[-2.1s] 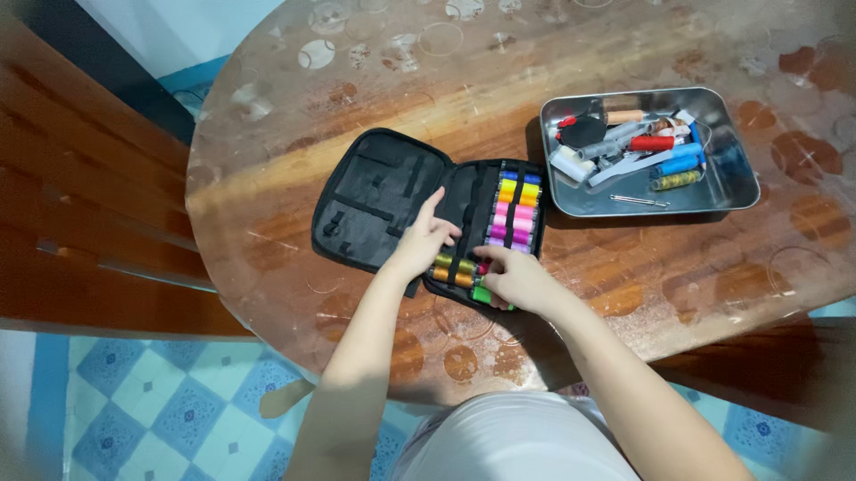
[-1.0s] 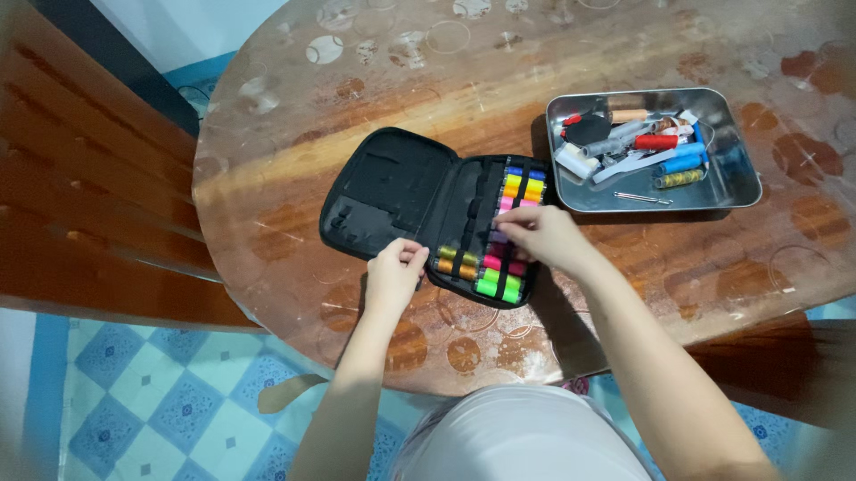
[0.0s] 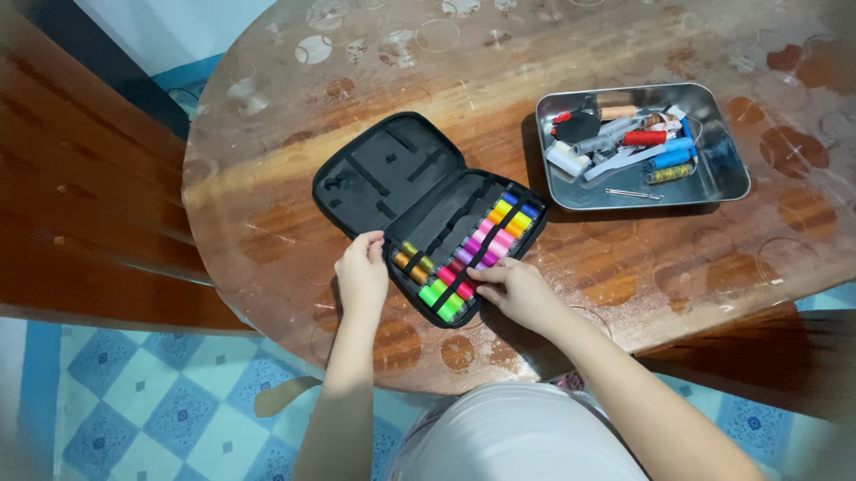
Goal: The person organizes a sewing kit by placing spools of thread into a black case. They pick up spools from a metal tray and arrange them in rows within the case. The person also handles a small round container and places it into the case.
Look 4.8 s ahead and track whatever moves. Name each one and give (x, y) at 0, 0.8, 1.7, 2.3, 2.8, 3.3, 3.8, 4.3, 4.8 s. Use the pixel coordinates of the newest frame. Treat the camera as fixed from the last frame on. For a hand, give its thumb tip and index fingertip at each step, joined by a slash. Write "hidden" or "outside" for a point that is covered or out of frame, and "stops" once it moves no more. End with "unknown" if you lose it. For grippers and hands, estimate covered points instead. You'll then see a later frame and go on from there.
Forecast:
red thread spool: (645, 138) (645, 138) (624, 144) (698, 146) (714, 149) (636, 213) (592, 239) (575, 267) (584, 270)
gold thread spool: (670, 174) (670, 174) (670, 174) (670, 174) (672, 160) (577, 226) (531, 231) (517, 215) (540, 276)
left hand: (377, 240)/(377, 234) (428, 246)/(447, 230) (602, 271)/(610, 264) (611, 273)/(622, 267) (600, 258)/(610, 250) (563, 225)/(557, 198) (523, 239)/(516, 222) (483, 221)/(490, 221) (513, 254)/(522, 252)
right hand: (479, 291)/(470, 271) (581, 222)/(575, 211) (637, 146)/(627, 133) (682, 167)/(674, 155) (677, 178)/(681, 150) (592, 248)/(594, 197) (551, 234)/(557, 224) (530, 258)/(534, 247) (549, 256)/(546, 264)

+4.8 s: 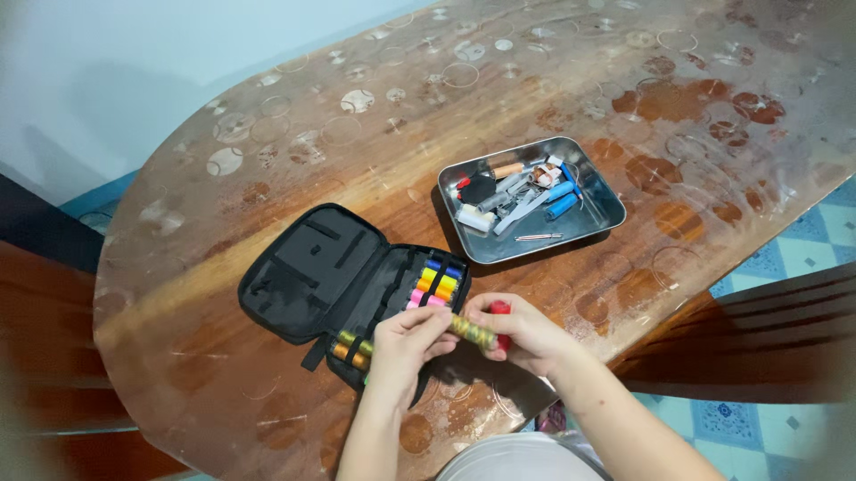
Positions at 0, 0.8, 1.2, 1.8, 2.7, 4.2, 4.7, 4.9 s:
red thread spool: (500, 322) (491, 338) (472, 331) (422, 323) (384, 312) (392, 299) (397, 305) (392, 311)
gold thread spool: (471, 331) (454, 323) (439, 327) (438, 350) (393, 296) (385, 308) (396, 316) (391, 322)
left hand: (442, 317)/(450, 313) (442, 313)/(441, 320) (415, 310)/(414, 326) (410, 337)/(414, 330) (369, 292)/(373, 289) (358, 295)/(360, 280) (378, 316)/(373, 317) (373, 304)/(372, 308)
right hand: (473, 312)/(473, 320) (465, 338)/(466, 321) (444, 343)/(446, 319) (427, 332)/(425, 318) (390, 310)/(388, 298) (390, 320)/(393, 289) (397, 327)/(402, 295) (393, 334)/(394, 303)

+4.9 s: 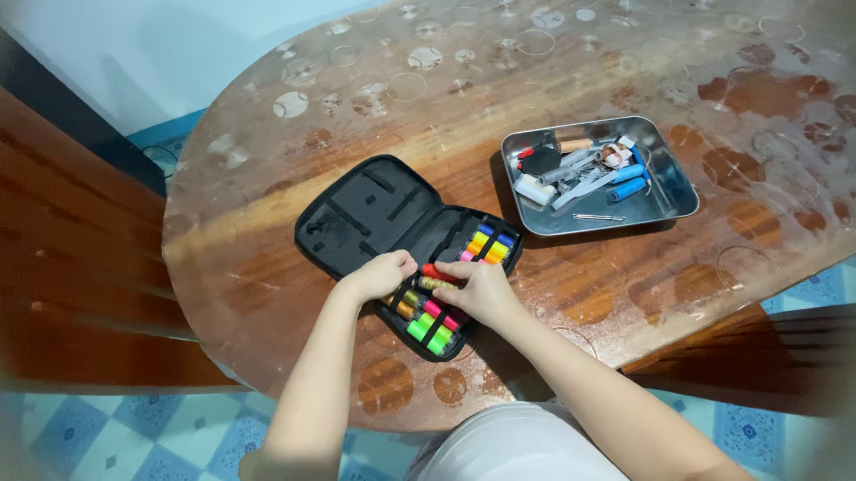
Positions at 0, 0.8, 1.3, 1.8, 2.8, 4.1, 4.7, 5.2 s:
red thread spool: (436, 273) (421, 274) (418, 267) (415, 269) (420, 265) stops
gold thread spool: (433, 283) (423, 283) (419, 276) (417, 278) (417, 272) stops
left hand: (414, 266)/(412, 270) (415, 261)/(415, 270) (409, 257)/(410, 264) (405, 254)/(409, 258) (406, 253)/(408, 256) (396, 258)/(396, 248) (385, 261)/(388, 247) (398, 260)/(401, 243)
right hand: (435, 294)/(438, 265) (432, 295)/(424, 273) (425, 284)/(421, 266) (426, 290)/(414, 260) (438, 271)/(424, 260) (435, 261)/(418, 254) (438, 254)/(420, 240) (462, 259)/(450, 248)

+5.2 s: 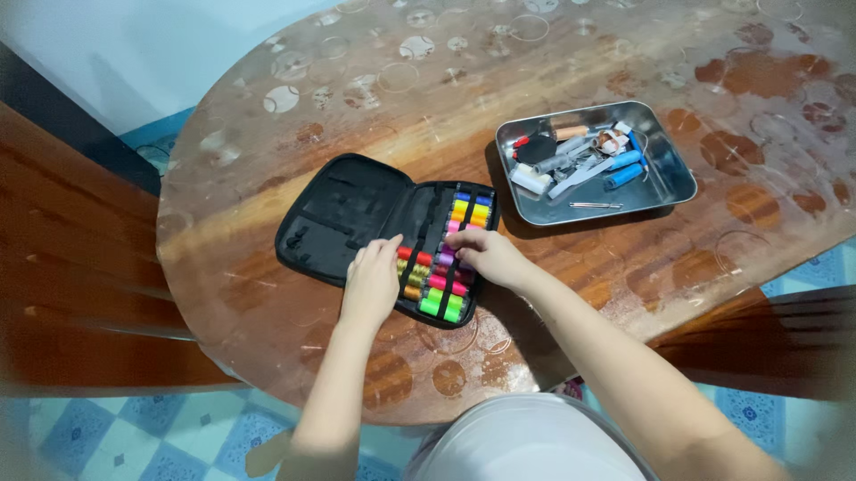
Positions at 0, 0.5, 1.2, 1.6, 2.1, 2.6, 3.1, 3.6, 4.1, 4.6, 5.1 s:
pair of blue thread spools: (623, 167) (623, 167) (623, 167) (623, 167) (623, 167) (623, 167) (623, 167) (623, 167) (623, 170) (634, 154) (531, 243)
left hand: (395, 256)/(399, 239) (405, 253)/(405, 245) (405, 247)/(406, 247) (403, 255)/(404, 250) (423, 268)/(395, 257) (423, 285)/(395, 265) (404, 277)/(391, 272) (467, 287)/(466, 276) (503, 306)/(506, 296) (478, 325)/(479, 316) (514, 274)/(500, 250)
right hand: (460, 253)/(448, 243) (427, 270)/(431, 256) (423, 263)/(433, 258) (423, 272)/(434, 260) (425, 266)/(434, 256) (425, 265)/(433, 255) (419, 264)/(422, 259) (529, 214)/(529, 202) (632, 192)/(615, 157) (626, 174)/(626, 154) (534, 231)/(513, 229)

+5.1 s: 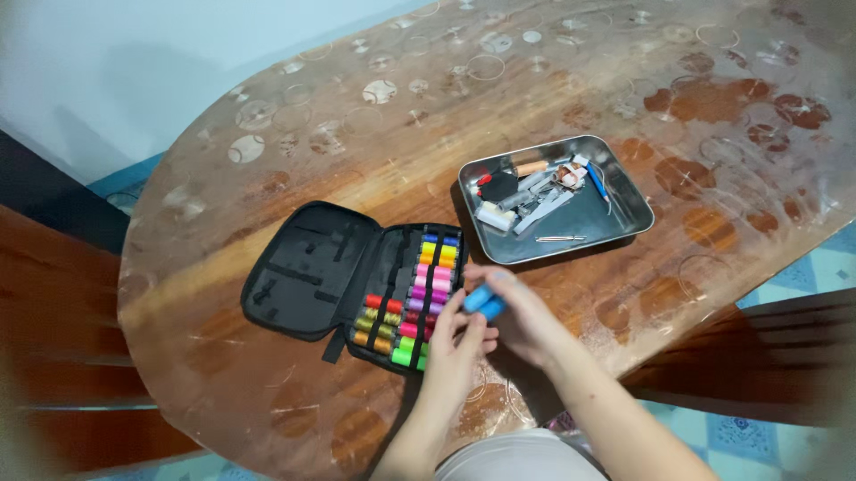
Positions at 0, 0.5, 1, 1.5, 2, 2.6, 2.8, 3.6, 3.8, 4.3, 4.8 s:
pair of blue thread spools: (483, 302) (466, 329) (466, 327) (466, 329) (473, 337) (463, 330) (466, 332) (455, 343) (433, 331) (406, 257) (412, 270)
left hand: (479, 318)/(466, 292) (468, 328)/(464, 308) (452, 324)/(449, 306) (452, 323)/(442, 300) (455, 327)/(453, 317) (450, 324)/(445, 312) (456, 326)/(450, 314) (445, 325)/(441, 314) (423, 310)/(426, 305) (390, 271)/(379, 265) (390, 279)/(367, 232)
right hand: (495, 274)/(475, 272) (477, 306)/(465, 285) (489, 304)/(479, 302) (493, 305)/(482, 304) (483, 322)/(479, 302) (477, 339)/(473, 330) (477, 330)/(478, 334) (464, 350)/(452, 310) (446, 345)/(432, 306) (413, 268)/(421, 235) (416, 281)/(424, 252)

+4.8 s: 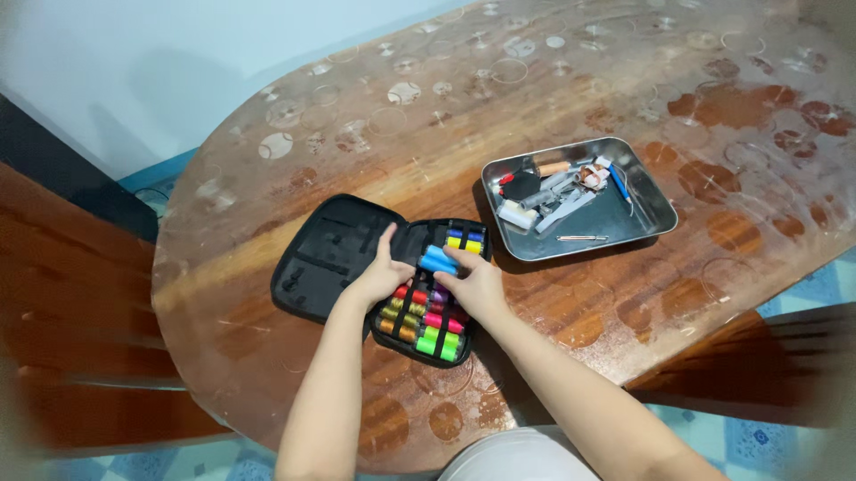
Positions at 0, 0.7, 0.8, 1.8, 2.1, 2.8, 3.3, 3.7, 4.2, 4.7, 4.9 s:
pair of blue thread spools: (439, 261) (432, 267) (431, 267) (427, 261) (426, 259) (427, 259) (425, 261) (424, 260) (418, 261) stops
left hand: (411, 273)/(389, 227) (406, 259)/(363, 236) (406, 260)/(363, 236) (404, 256)/(363, 229) (396, 258)/(350, 235) (396, 254)/(349, 235) (404, 251)/(356, 220) (406, 256)/(354, 227) (397, 259)/(342, 239) stops
right hand: (437, 275)/(446, 247) (432, 285)/(433, 255) (432, 285)/(433, 255) (426, 277)/(425, 248) (425, 272)/(424, 247) (429, 259)/(426, 246) (425, 254)/(421, 247) (422, 258)/(418, 248) (428, 267)/(419, 242) (423, 269)/(418, 243) (423, 272)/(417, 249)

